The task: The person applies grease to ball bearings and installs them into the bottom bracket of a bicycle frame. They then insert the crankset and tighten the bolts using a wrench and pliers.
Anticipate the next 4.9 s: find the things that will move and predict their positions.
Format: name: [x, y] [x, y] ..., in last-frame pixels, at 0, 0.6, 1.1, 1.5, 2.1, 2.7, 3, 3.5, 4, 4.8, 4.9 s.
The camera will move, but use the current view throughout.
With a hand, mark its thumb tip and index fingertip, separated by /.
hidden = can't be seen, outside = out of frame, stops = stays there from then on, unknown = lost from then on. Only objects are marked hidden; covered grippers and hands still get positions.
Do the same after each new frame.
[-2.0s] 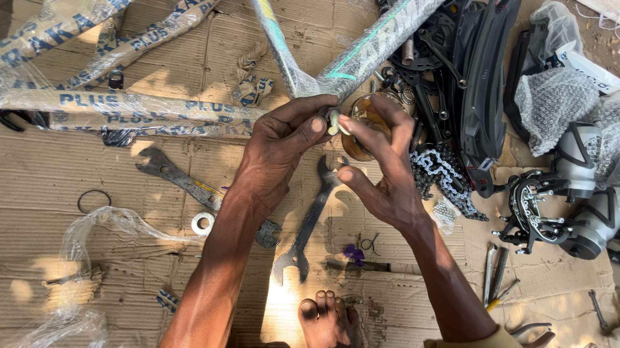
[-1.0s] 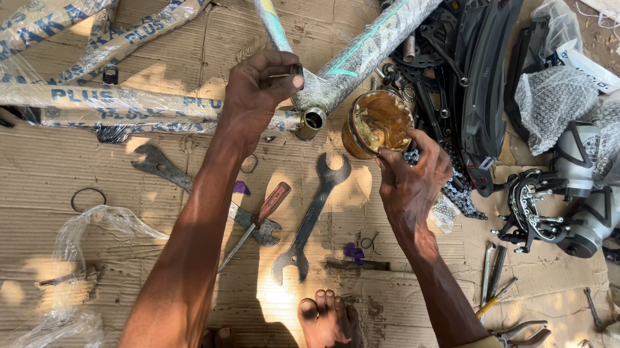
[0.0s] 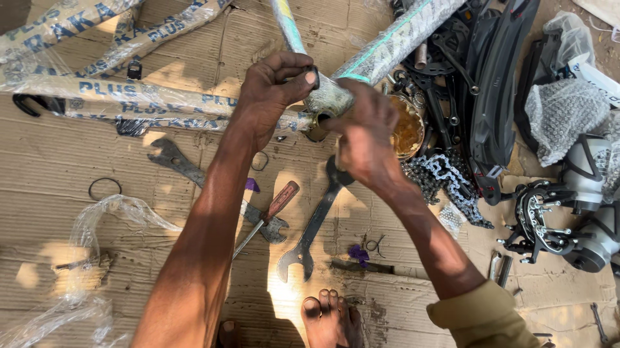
small metal bearing cup: [314, 77] [314, 78] [312, 74] [313, 76] [316, 81] [349, 141] [356, 191] stops
amber grease jar: [399, 129] [399, 129] [399, 129] [391, 122] [539, 200] [522, 231] stops
small clear bag of ball bearings: [451, 218] [451, 218] [451, 218] [451, 218] [451, 218] [451, 218] [438, 212] [386, 175] [367, 169] [286, 156] [268, 156]
left hand: [315, 79]/[312, 63] [314, 78]/[312, 64] [309, 74]/[307, 62] [312, 75]/[309, 65] [318, 87]/[312, 67] [351, 151]/[348, 131] [364, 198]/[361, 178] [359, 177]/[360, 173] [355, 165]/[356, 163] [275, 152]/[279, 154] [254, 154]/[259, 159]
right hand: [348, 139]/[325, 134] [327, 154]/[329, 128] [367, 179]/[420, 164] [356, 153]/[443, 125] [505, 206]/[573, 229] [436, 240]/[454, 232] [430, 211]/[437, 211] [396, 176]/[399, 157] [405, 151]/[381, 144] [293, 164]/[313, 86] [285, 166]/[298, 87]

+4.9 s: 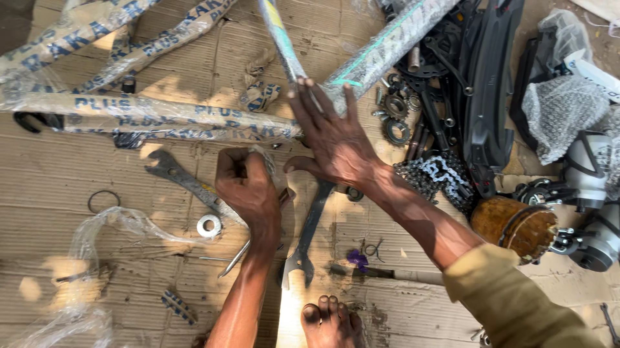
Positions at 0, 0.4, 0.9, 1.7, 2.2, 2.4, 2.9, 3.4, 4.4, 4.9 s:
small clear bag of ball bearings: [265, 162] [254, 155] [319, 164] [337, 174] [331, 163] [344, 165] [337, 170] [348, 181] [314, 179] [316, 179]
left hand: [253, 161]/[259, 166] [239, 150]/[245, 158] [312, 155]/[317, 151] [329, 174]/[324, 173] [323, 147]/[324, 146] [335, 156]/[335, 158] [323, 156]/[325, 158] [286, 104]/[279, 125] [270, 131]/[326, 125] [265, 132]/[322, 125]
right hand: [285, 172]/[295, 95] [307, 204]/[298, 133] [344, 167]/[336, 144] [347, 182]/[343, 174] [334, 159]/[332, 158] [330, 179]/[332, 159] [324, 168]/[317, 171] [342, 190]/[347, 165] [317, 186]/[320, 153] [322, 189]/[327, 157]

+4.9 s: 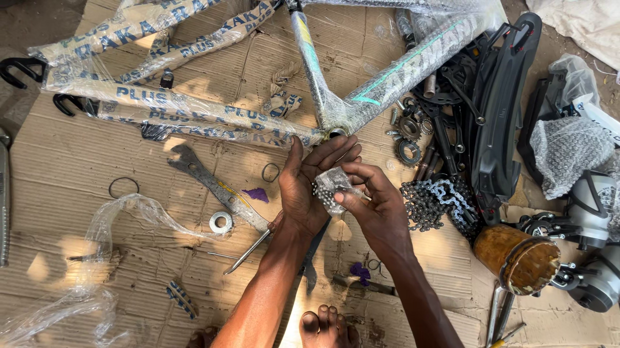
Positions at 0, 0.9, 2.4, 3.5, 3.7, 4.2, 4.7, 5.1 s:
small metal bearing cup: hidden hidden [351, 157] [344, 164] [346, 167] [344, 163] [339, 169] [346, 181]
small clear bag of ball bearings: [334, 189] [345, 194] [422, 177] stops
left hand: [288, 140]/[342, 138] [285, 143]/[333, 136] [341, 155]/[361, 150] [329, 162]/[345, 162] [331, 165]/[346, 165] [332, 167]/[341, 170] [326, 170]/[331, 174] [337, 167]/[345, 178]
right hand: [337, 199]/[344, 169] [349, 202]/[345, 184] [371, 177]/[356, 178] [359, 173]/[355, 162] [360, 172]/[357, 162] [350, 191]/[343, 172] [358, 198]/[347, 185] [367, 200]/[363, 193]

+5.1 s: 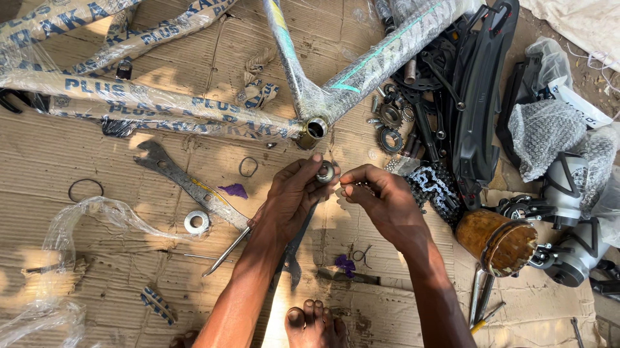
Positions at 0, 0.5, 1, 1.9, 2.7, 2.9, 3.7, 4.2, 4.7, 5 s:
small metal bearing cup: [325, 172] [330, 174] [328, 169] [330, 181] [331, 174] [329, 173] [326, 188] [333, 180] [329, 176] [330, 174]
handful of loose steel ball bearings: hidden [330, 174] [330, 177] [330, 181] [331, 174] [329, 173] [326, 186] [333, 180] [329, 176] [330, 174]
left hand: [315, 157]/[324, 169] [315, 165]/[327, 170] [312, 164]/[326, 170] [320, 170]/[330, 174] [316, 165]/[330, 171] [316, 169]/[329, 172] [321, 166]/[330, 176] [319, 170]/[333, 176] [314, 167]/[328, 174] [316, 164]/[323, 176]
right hand: [347, 191]/[342, 183] [345, 180]/[339, 170] [327, 196]/[323, 172] [343, 184]/[340, 174] [342, 184]/[341, 173] [330, 198]/[329, 176] [347, 192]/[341, 185] [349, 187]/[347, 175] [330, 199]/[325, 179] [337, 201]/[332, 179]

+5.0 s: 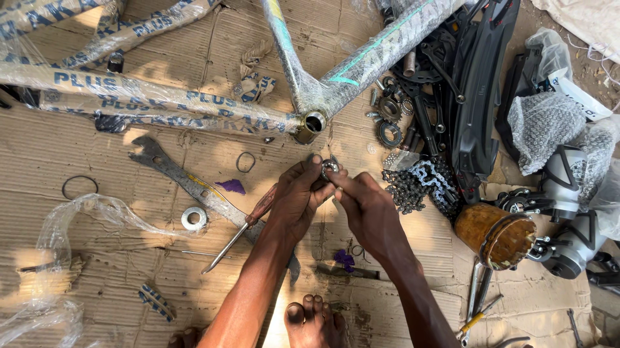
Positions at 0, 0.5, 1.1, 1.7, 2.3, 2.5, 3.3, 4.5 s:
small metal bearing cup: [329, 168] [329, 174] [333, 164] [309, 163] [309, 159] [306, 159] stops
handful of loose steel ball bearings: [329, 168] [329, 174] [319, 168] [309, 163] [309, 159] [306, 159] stops
black two-handled bottom bracket wrench: [424, 128] [424, 128] [424, 128] [424, 128] [424, 128] [424, 128] [424, 128] [441, 153]
bicycle chain: [418, 186] [418, 186] [418, 186] [418, 186] [418, 186] [418, 186] [422, 188] [430, 201]
left hand: [315, 158]/[323, 170] [320, 160]/[320, 175] [323, 160]/[334, 162] [298, 149]/[312, 156] [300, 147]/[311, 154] [295, 146]/[308, 153] [297, 146]/[305, 153] [293, 144]/[301, 150]
right hand: [337, 197]/[332, 174] [350, 196]/[334, 174] [350, 209]/[337, 167] [360, 189]/[351, 186] [399, 124]/[396, 123] [391, 130]/[390, 131] [423, 168]/[427, 168] [439, 165]/[440, 160]

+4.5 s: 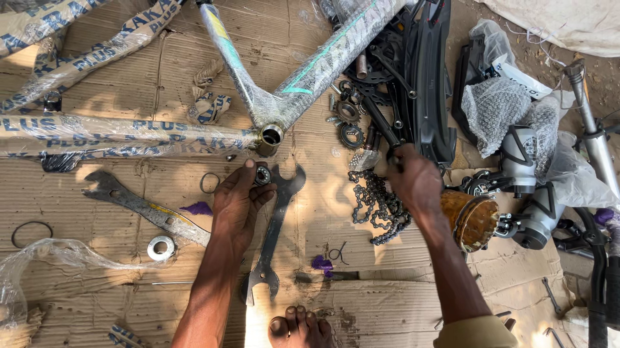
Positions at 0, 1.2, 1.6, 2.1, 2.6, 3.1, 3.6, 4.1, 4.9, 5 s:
small metal bearing cup: [262, 175] [255, 167] [260, 132] [275, 128] [261, 133] [262, 138] stops
black two-handled bottom bracket wrench: [397, 153] [415, 108] [269, 129] [267, 128] [252, 127] [253, 132] [251, 133] stops
left hand: [251, 164]/[261, 168] [245, 161]/[254, 159] [277, 141]/[255, 116] [280, 141]/[274, 109] [240, 90]/[219, 77] [238, 86]/[235, 76] [239, 82]/[240, 77] [246, 83]/[240, 84] stops
right hand: [400, 162]/[400, 158] [434, 123]/[428, 121] [288, 140]/[291, 143] [281, 134]/[290, 125] [262, 137]/[260, 121] [259, 140]/[264, 128] [258, 142]/[262, 129] [254, 145]/[260, 134] [258, 146]/[265, 131] [260, 147]/[264, 131]

